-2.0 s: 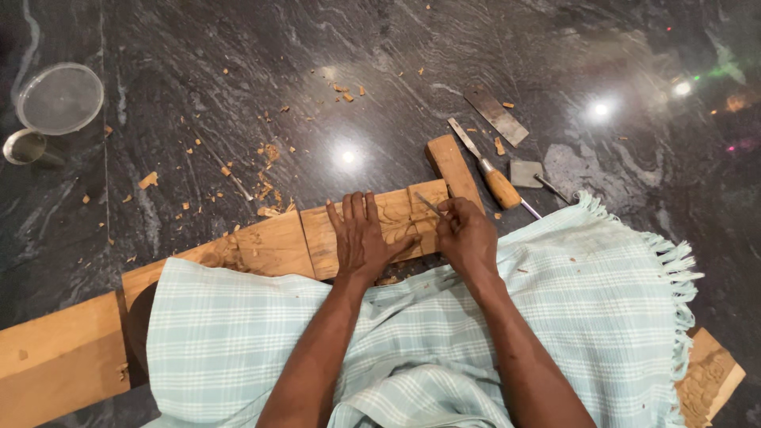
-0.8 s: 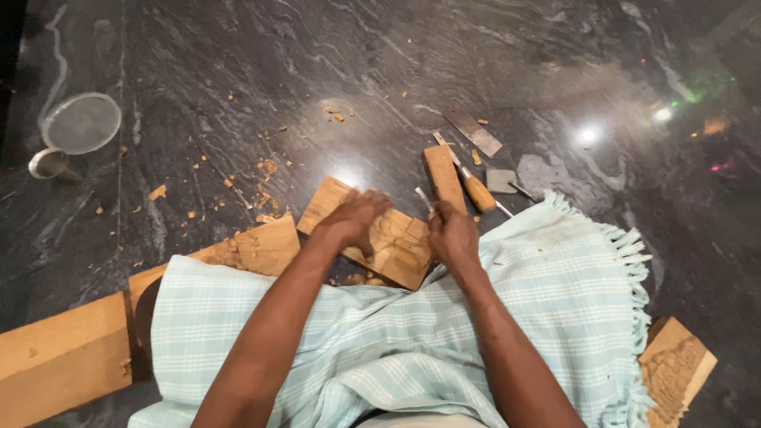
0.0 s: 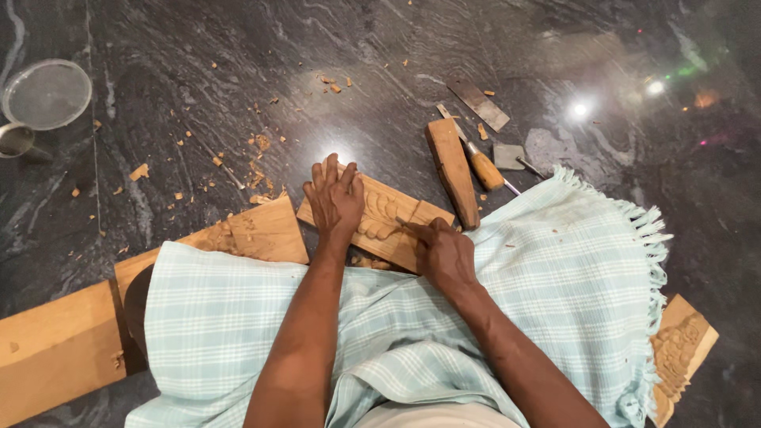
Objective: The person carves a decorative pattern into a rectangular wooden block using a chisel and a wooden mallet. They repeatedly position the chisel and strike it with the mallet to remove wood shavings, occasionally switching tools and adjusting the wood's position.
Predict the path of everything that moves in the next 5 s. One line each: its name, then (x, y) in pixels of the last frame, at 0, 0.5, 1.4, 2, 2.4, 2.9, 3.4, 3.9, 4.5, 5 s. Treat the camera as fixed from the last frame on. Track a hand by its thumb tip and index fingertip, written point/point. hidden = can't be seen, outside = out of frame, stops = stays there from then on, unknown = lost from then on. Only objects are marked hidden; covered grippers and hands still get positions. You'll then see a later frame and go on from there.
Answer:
wooden block with leaf carving: (376, 220) (375, 218) (375, 216) (376, 215) (375, 215) (375, 219) (377, 217) (376, 216) (368, 202) (371, 189)
small thin carving chisel: (413, 229) (412, 226) (409, 224) (410, 224) (408, 228) (414, 215) (410, 229) (408, 229) (426, 194) (412, 228)
left hand: (358, 178)/(353, 164) (358, 177)/(353, 165) (356, 176)/(353, 165) (356, 177)/(352, 165) (355, 177)/(351, 164) (357, 180)/(353, 165) (359, 179)/(355, 166) (359, 179)/(354, 164) (361, 173)/(316, 169) (379, 170)/(346, 130)
right hand: (420, 240)/(410, 225) (417, 237)/(407, 223) (417, 234)/(407, 223) (415, 234)/(406, 221) (407, 237)/(403, 227) (415, 228)/(410, 211) (418, 241)/(410, 228) (411, 239)/(406, 227) (428, 204)/(437, 207) (418, 214)/(416, 219)

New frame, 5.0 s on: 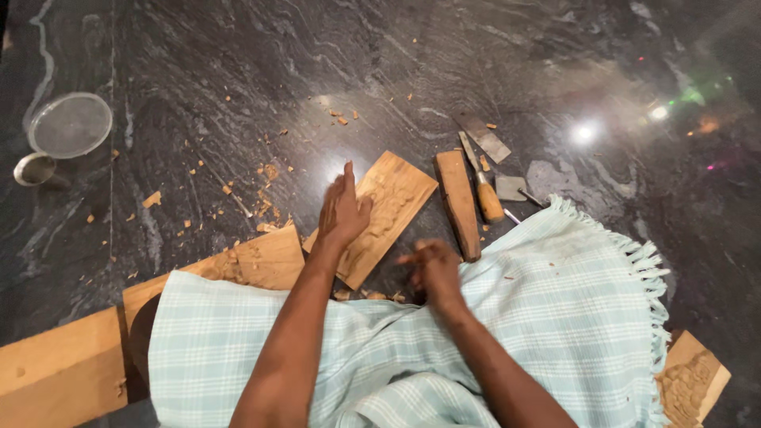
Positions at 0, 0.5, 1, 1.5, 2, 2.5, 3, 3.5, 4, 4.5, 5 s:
wooden block with leaf carving: (371, 219) (370, 236) (371, 238) (371, 242) (372, 241) (370, 243) (372, 242) (373, 245) stops
small thin carving chisel: (411, 258) (441, 210) (381, 271) (375, 269) (372, 261) (372, 270) (365, 264) (449, 203) (456, 194) (423, 170) (398, 182)
large chisel with orange wooden handle: (482, 180) (482, 180) (482, 180) (482, 180) (482, 180) (482, 180) (482, 180) (482, 180) (482, 180) (482, 180) (467, 154)
left hand: (378, 200)/(346, 161) (355, 286)/(352, 207) (328, 207)/(322, 196) (333, 210)/(328, 209) (332, 211)/(329, 210) (329, 211)/(329, 210) (332, 209)/(330, 210) (338, 215)/(326, 195) (384, 298)/(359, 254) (380, 303)/(363, 261) (382, 304)/(360, 264)
right hand: (417, 244)/(415, 249) (443, 215)/(446, 213) (393, 282)/(378, 260) (386, 278)/(373, 258) (381, 271)/(367, 254) (388, 278)/(377, 262) (381, 273)/(370, 258) (463, 209)/(457, 192) (458, 202)/(460, 185) (434, 188)/(424, 169) (455, 159)/(448, 142)

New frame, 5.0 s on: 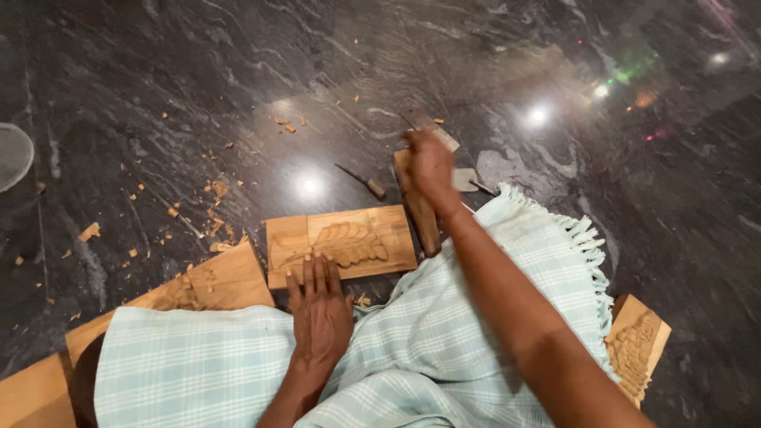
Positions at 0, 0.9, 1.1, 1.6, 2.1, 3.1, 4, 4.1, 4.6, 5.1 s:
wooden block with leaf carving: (340, 246) (339, 230) stops
large chisel with orange wooden handle: (422, 143) (453, 161) (438, 262) (418, 254) (405, 239) (398, 236) (394, 233) stops
wooden mallet: (417, 203) (417, 203) (417, 203) (417, 203) (416, 184) (498, 206) (469, 229) (481, 227) (501, 221) (498, 217)
left hand: (352, 298)/(328, 260) (369, 288)/(372, 242) (422, 259)/(431, 221) (446, 251)/(464, 220) (462, 238)/(454, 210) (451, 229)/(434, 227) (442, 222)/(429, 218) stops
right hand: (414, 149)/(405, 133) (457, 165)/(450, 174) (451, 227)/(436, 230) (471, 192)/(478, 188) (421, 193)/(424, 193) (498, 218)/(497, 212) (475, 268)/(506, 232) (471, 269)/(505, 226) (472, 255)/(500, 228) (481, 258)/(516, 220)

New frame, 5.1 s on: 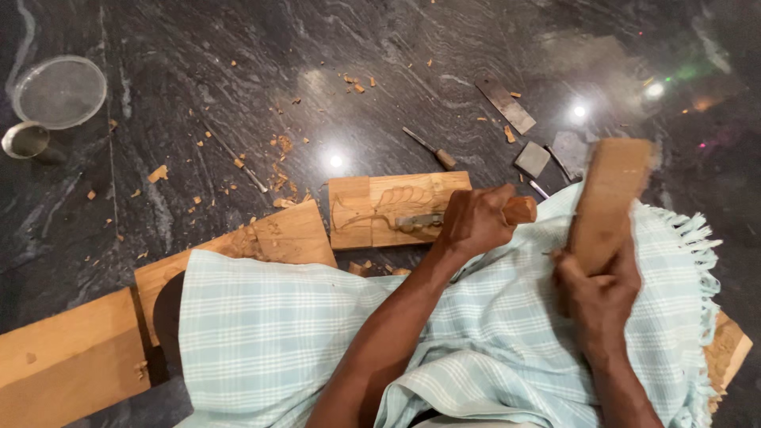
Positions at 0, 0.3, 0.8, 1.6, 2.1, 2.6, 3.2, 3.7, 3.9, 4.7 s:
large chisel with orange wooden handle: (468, 216) (467, 215) (464, 210) (460, 207) (480, 221) (470, 209) (467, 201) (464, 202) stops
wooden mallet: (604, 214) (599, 215) (556, 211) (549, 208) (592, 202) (582, 201) (668, 192) (568, 187) (616, 180) (548, 196)
left hand: (511, 211)/(508, 204) (507, 210)/(505, 202) (510, 206)/(503, 197) (498, 197)/(496, 186) (533, 218)/(523, 213) (519, 202)/(505, 192) (514, 195)/(500, 180) (509, 199)/(502, 183) (507, 197)/(504, 182) (498, 201)/(500, 175)
right hand: (563, 255)/(606, 219) (559, 255)/(589, 222) (543, 261)/(577, 216) (541, 251)/(569, 208) (556, 233)/(579, 210) (541, 236)/(575, 200) (592, 229)/(627, 218) (552, 230)/(591, 189) (570, 219)/(608, 197) (554, 230)/(576, 202)

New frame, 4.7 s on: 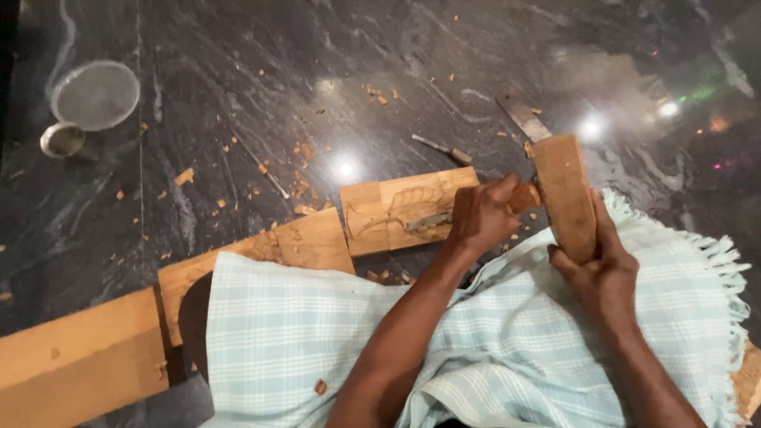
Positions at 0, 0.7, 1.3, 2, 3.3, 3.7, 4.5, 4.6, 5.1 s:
large chisel with orange wooden handle: (476, 210) (503, 204) (484, 198) (476, 193) (468, 189) (476, 197) (457, 182) stops
wooden mallet: (566, 200) (617, 187) (607, 187) (634, 165) (611, 157) (597, 166) (607, 152) (601, 140) (577, 124)
left hand: (514, 206)/(516, 181) (556, 199)/(546, 192) (523, 190)/(511, 183) (511, 190)/(508, 171) (502, 177)/(499, 168) (517, 187)/(515, 179) (490, 166)/(488, 154) (491, 165)/(487, 153) (487, 166)/(482, 150)
right hand: (570, 236)/(593, 209) (568, 226)/(596, 209) (560, 226)/(590, 200) (578, 208)/(609, 188) (564, 207)/(576, 180) (563, 199)/(583, 175) (567, 190)/(591, 164) (557, 188)/(581, 155) (552, 176)/(559, 143)

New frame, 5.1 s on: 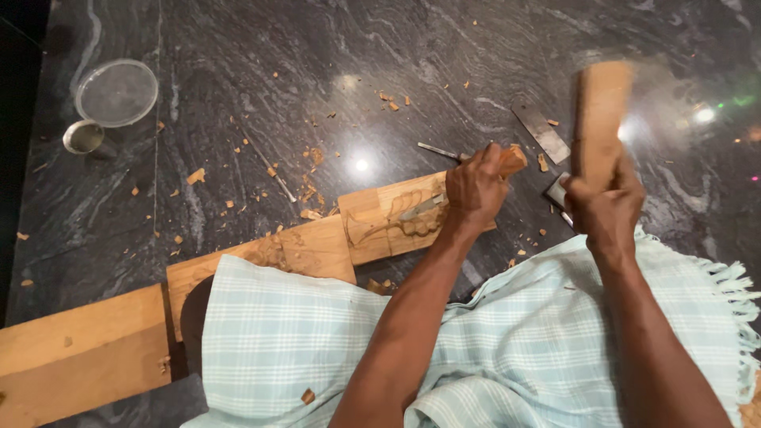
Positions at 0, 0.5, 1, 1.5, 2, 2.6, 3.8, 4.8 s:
large chisel with orange wooden handle: (466, 187) (461, 187) (467, 189) (460, 187) (459, 185) (455, 190) (476, 208) (471, 206)
wooden mallet: (598, 137) (586, 132) (578, 131) (578, 139) (576, 132) (563, 142) (634, 171) (557, 185)
left hand: (501, 175)/(496, 159) (496, 173)/(491, 155) (505, 174)/(503, 162) (492, 169)/(492, 156) (495, 166)/(490, 154) (491, 174)/(490, 163) (534, 196)/(511, 194) (518, 197)/(509, 188)
right hand: (568, 189)/(578, 156) (556, 184)/(568, 155) (553, 181)/(571, 150) (555, 188)/(582, 146) (549, 178)/(583, 131) (545, 194)/(562, 157) (590, 203)/(615, 181) (555, 232)/(589, 192)

